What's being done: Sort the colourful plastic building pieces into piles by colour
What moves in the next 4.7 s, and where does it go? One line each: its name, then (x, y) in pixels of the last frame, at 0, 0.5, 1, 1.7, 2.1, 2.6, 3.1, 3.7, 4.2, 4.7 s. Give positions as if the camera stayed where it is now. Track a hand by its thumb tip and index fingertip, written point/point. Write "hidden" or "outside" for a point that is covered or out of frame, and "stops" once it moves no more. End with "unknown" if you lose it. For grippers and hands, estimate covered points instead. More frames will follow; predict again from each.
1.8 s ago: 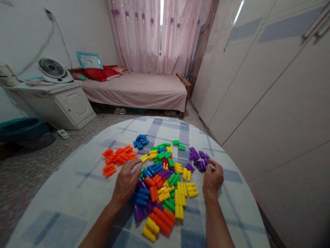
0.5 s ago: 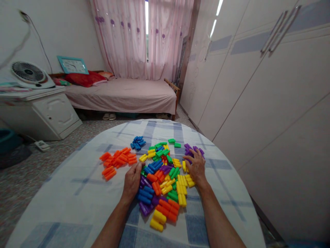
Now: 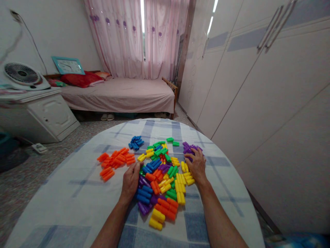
small yellow building piece: (184, 167) (184, 167) (183, 166) (199, 168) (204, 177) (212, 179) stops
yellow three-tube piece: (189, 178) (189, 178) (189, 178) (189, 178) (189, 178) (187, 178) (202, 179) (205, 180) stops
right hand: (187, 158)/(185, 156) (192, 157)/(189, 154) (183, 158)/(180, 156) (198, 168)/(193, 163) (202, 176)/(198, 168) (187, 183)/(183, 173) (199, 180)/(198, 172) (182, 181)/(179, 172) (183, 182)/(179, 171) unknown

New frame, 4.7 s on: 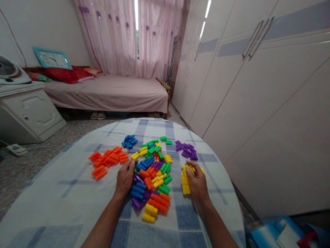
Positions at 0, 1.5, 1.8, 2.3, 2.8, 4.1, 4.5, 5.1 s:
long yellow building piece: hidden (156, 155) (191, 168) (184, 178) (188, 179) stops
small yellow building piece: hidden (139, 166) (137, 164) (139, 165) (142, 167) (188, 167) stops
small yellow building piece: (168, 158) (168, 158) (168, 158) (168, 158) (168, 158) (168, 158) (167, 159) (175, 154)
left hand: (135, 161)/(138, 162) (141, 165)/(141, 163) (139, 162)/(140, 161) (141, 164)/(142, 161) (141, 163)/(143, 161) (134, 163)/(136, 162) stops

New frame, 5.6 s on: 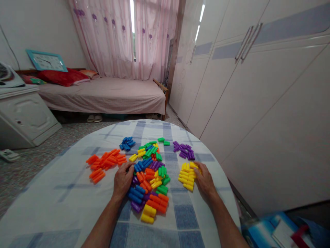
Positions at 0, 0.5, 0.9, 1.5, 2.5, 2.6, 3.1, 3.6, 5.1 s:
small green building piece: (167, 143) (167, 143) (167, 143) (161, 143) (159, 160) (155, 162) (146, 169) (146, 169) hidden
small green building piece: (161, 140) (161, 140) (161, 140) (157, 144) (153, 158) (149, 161) (142, 170) (142, 170) hidden
green three-tube piece: hidden hidden hidden hidden hidden hidden (148, 145) (146, 147) (134, 199)
right hand: (196, 168)/(193, 163) (191, 161)/(189, 157) (167, 148)/(164, 140) (162, 146)/(160, 142) (154, 160)/(151, 156) (150, 164)/(147, 159) (146, 146)/(147, 139) (143, 149)/(143, 147) (155, 181)/(151, 171)

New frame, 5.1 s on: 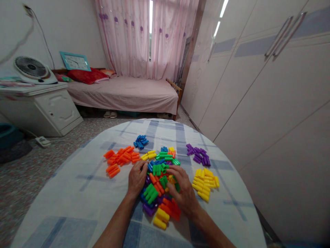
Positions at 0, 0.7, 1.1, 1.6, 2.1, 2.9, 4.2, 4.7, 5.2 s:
green three-tube piece: (151, 194) (151, 194) (151, 194) (157, 211) (153, 200) stops
yellow two-tube piece: (161, 218) (159, 215) (162, 187) (164, 202) stops
large orange building piece: (171, 209) (165, 207) (167, 177) (171, 185) (175, 194) stops
small yellow building piece: (152, 154) (152, 154) (152, 154) (152, 154) (152, 154) (152, 154) (152, 154) (151, 152) (160, 147)
left hand: (147, 163)/(150, 164) (147, 163)/(150, 162) (150, 161)/(152, 157) (150, 178)/(148, 168) (147, 165)/(148, 160) (148, 163)/(150, 160) stops
right hand: (170, 185)/(166, 173) (160, 217)/(166, 184) (163, 188)/(168, 167) (162, 208)/(161, 184) (180, 173)/(179, 161) (176, 151)/(175, 148) (178, 163)/(174, 158) (154, 153)/(149, 151) (164, 149)/(162, 147)

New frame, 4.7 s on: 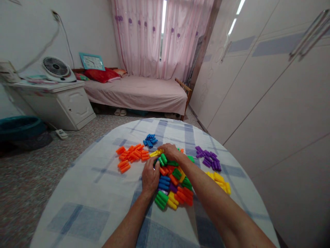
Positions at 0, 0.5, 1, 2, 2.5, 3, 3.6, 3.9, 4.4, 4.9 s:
small yellow building piece: (160, 152) (170, 148) (221, 181) (219, 178) (219, 178) hidden hidden hidden hidden hidden
small yellow building piece: (153, 154) (153, 154) (153, 154) (153, 154) (153, 154) (170, 144) (227, 187) (226, 186) hidden hidden
right hand: (163, 153)/(158, 150) (174, 150)/(172, 148) (226, 186)/(223, 185) (170, 153)/(167, 150) (156, 156)/(154, 153) (174, 147)/(174, 146) (236, 195)/(231, 191) (235, 193)/(230, 189) (220, 169)/(219, 161) (204, 163)/(214, 154)

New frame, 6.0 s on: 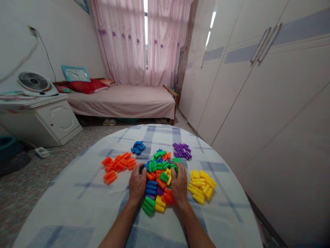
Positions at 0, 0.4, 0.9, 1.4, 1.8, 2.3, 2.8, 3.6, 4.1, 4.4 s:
long green building piece: (160, 154) (160, 154) (160, 154) (161, 154) (156, 151) (121, 201) (120, 206) stops
bunch of blue building pieces: (138, 147) (138, 147) (138, 147) (138, 147) (138, 147) (138, 147) (138, 147) (145, 144) (150, 141) (150, 141)
left hand: (145, 168)/(144, 164) (141, 168)/(143, 165) (152, 163)/(154, 159) (162, 155)/(161, 151) (156, 153)/(157, 149) (117, 207)/(125, 192) (131, 165)/(131, 156) (143, 152)/(144, 140) (157, 151)/(163, 145) (156, 155)/(163, 152)

